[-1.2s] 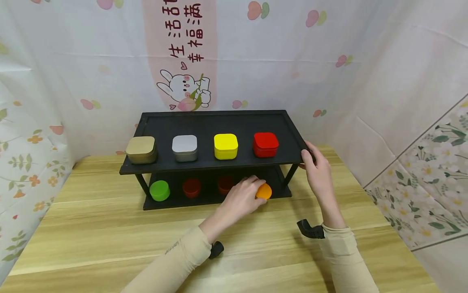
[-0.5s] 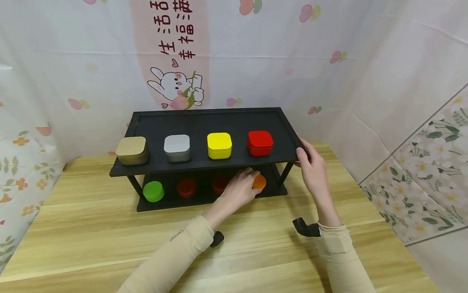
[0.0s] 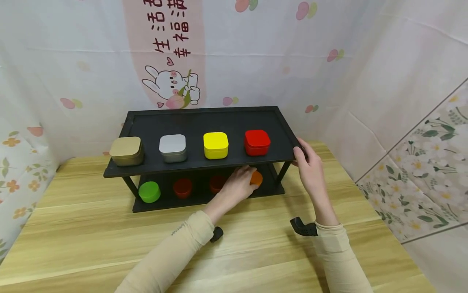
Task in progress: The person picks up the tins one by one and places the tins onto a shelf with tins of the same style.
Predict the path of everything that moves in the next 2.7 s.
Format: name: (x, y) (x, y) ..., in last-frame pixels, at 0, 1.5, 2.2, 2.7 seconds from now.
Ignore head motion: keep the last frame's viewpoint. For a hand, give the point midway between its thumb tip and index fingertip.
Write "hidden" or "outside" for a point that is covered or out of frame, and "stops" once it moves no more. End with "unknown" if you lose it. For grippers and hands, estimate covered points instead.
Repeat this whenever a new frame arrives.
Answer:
left hand: (260, 178) (259, 178) (257, 177) (252, 184)

